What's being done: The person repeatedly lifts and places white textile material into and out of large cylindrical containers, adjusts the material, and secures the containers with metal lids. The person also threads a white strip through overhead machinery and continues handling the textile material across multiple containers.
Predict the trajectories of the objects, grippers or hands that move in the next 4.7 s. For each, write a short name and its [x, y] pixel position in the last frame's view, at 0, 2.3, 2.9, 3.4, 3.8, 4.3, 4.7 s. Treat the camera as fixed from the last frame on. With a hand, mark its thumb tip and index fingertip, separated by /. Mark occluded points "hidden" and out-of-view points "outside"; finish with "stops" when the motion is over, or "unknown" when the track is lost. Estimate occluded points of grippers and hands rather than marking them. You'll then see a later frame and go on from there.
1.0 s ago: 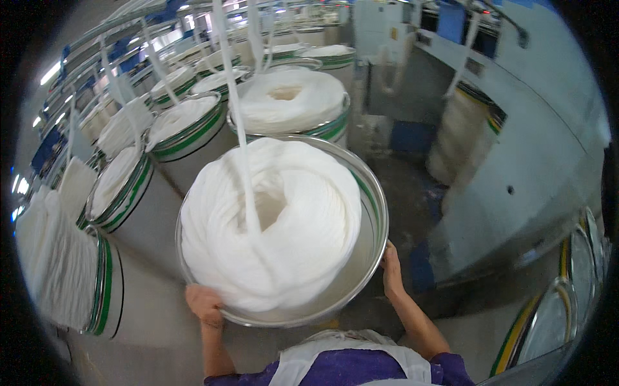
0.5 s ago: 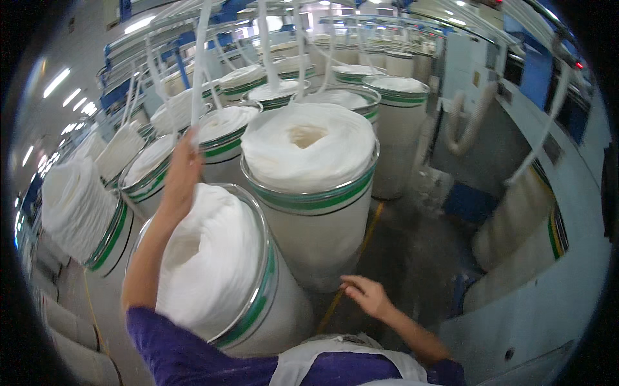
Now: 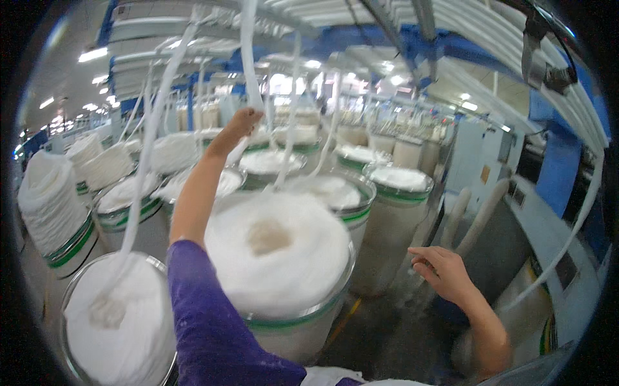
white sliver strand: [250, 68] [407, 72] [476, 46] [481, 61] [476, 47] [435, 19] [452, 34]
white sliver strand: [571, 236] [566, 254] [559, 147] [562, 159] [558, 162] [527, 115] [531, 115]
left hand: [263, 113]/[259, 116] [415, 32]/[430, 53] [486, 52]/[495, 60] [484, 69]/[491, 66] [488, 68]/[499, 74] [433, 37]/[462, 50] [440, 49]/[475, 69]
right hand: [417, 266]/[413, 250] [516, 284]/[519, 281] [492, 82]/[491, 95] [506, 80]/[512, 76] [490, 82]/[493, 82] [447, 35]/[469, 35] [452, 47]/[465, 44]

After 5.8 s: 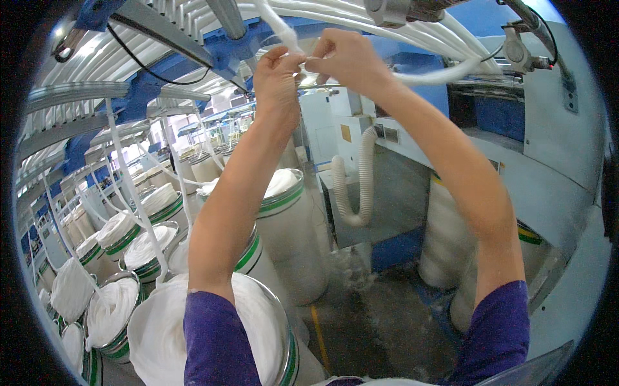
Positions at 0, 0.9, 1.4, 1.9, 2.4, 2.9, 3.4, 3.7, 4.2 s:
white sliver strand: [280, 29] [259, 6] hidden hidden hidden hidden hidden hidden hidden
white sliver strand: [430, 77] [386, 81] hidden hidden hidden hidden [386, 86] stops
left hand: [302, 55]/[285, 48] [244, 10]/[279, 10] outside unknown
right hand: [312, 60]/[316, 59] [271, 15]/[266, 26] [291, 344]/[268, 348] outside unknown

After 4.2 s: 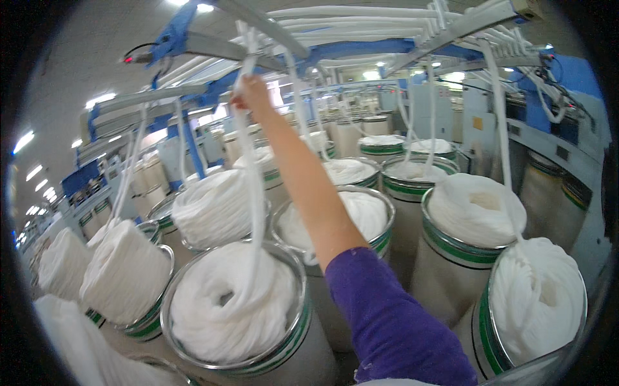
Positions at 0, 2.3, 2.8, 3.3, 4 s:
left hand: [209, 380]/[208, 378] outside unknown

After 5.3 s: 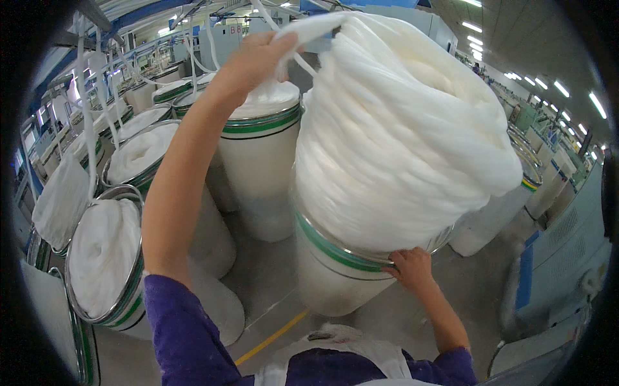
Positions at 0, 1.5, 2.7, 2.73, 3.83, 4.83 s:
green-striped can with a low sliver coil: [145, 164] [146, 155] [198, 199] stops
long white sliver end: [305, 31] hidden [327, 151] [327, 151] [364, 250] [338, 289]
left hand: [299, 46]/[297, 60] [120, 314]/[123, 323] [162, 204]/[150, 206] [162, 203]/[151, 205] [220, 263]/[236, 263] [211, 248]/[222, 235]
right hand: [387, 269]/[395, 258] [152, 185]/[164, 181] [186, 241]/[187, 234] [186, 239]/[188, 232] [265, 272]/[263, 274] [234, 341]/[227, 328]

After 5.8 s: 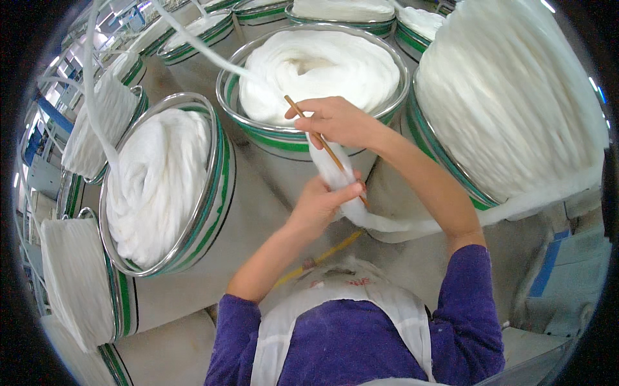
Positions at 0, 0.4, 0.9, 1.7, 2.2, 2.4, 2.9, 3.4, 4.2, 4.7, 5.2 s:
green-striped can heaped high with sliver: [488, 130] [488, 130] [488, 130] [488, 130] [488, 130] [488, 130] [488, 130] [493, 134] [408, 168] [401, 203] [401, 203]
green-striped can with a low sliver coil: [314, 95] [314, 95] [314, 95] [314, 95] [314, 95] [314, 95] [331, 88] [311, 98] [299, 109] stops
green-striped can with a thick sliver coil: [92, 282] [92, 282] [92, 282] [92, 282] [92, 282] [92, 282] [92, 282] [92, 282] [92, 282] [92, 282] [95, 307]
thin wooden stick: [325, 147] [320, 106] [321, 108] [333, 114] [342, 106] [367, 73] hidden hidden hidden hidden hidden
long white sliver end: [416, 229] [408, 231] [406, 215] [412, 226] [401, 214] [396, 220] [361, 164] stops
left hand: [356, 184]/[357, 175] [355, 174]/[365, 161] [354, 164]/[363, 154] [350, 160]/[353, 142] [339, 145]/[345, 138] [329, 166]/[334, 167] [304, 142]/[291, 123] [252, 118]/[238, 108] [235, 365]/[234, 366] [149, 361]/[142, 360] [104, 338]/[102, 338]
right hand: [295, 126]/[289, 121] [332, 138]/[317, 109] [336, 133]/[305, 93] [331, 123]/[321, 93] [336, 99]/[336, 85] [371, 49]/[370, 43] [351, 252]/[351, 244] [492, 214]/[498, 205] [409, 198]/[414, 180] [203, 352]/[189, 350] [122, 296]/[124, 294]

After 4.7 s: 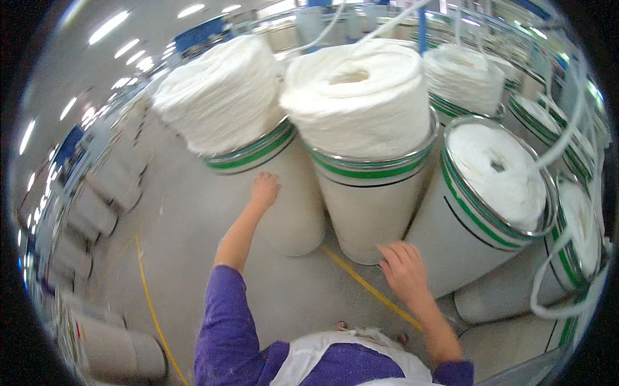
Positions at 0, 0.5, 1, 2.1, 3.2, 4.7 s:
green-striped can with a metal inner plate: [488, 198] [488, 198] [488, 198] [488, 198] [488, 198] [472, 212]
green-striped can heaped high with sliver: [242, 135] [235, 119] [236, 129] [154, 233] outside [536, 330]
green-striped can with a thick sliver coil: [366, 150] [360, 122] [366, 117] hidden [403, 82] [403, 82]
small coil of white sliver: [497, 174] [497, 174] [497, 174] [497, 174] [497, 174] [479, 219]
left hand: [279, 188]/[275, 179] [280, 128]/[277, 125] [285, 139]/[280, 142] [128, 275]/[120, 291] [374, 269]/[386, 264] [426, 137]/[418, 153]
right hand: [387, 263]/[387, 247] [377, 153]/[382, 154] [400, 148]/[401, 143] [245, 332]/[268, 327] outside [427, 234]/[432, 241]

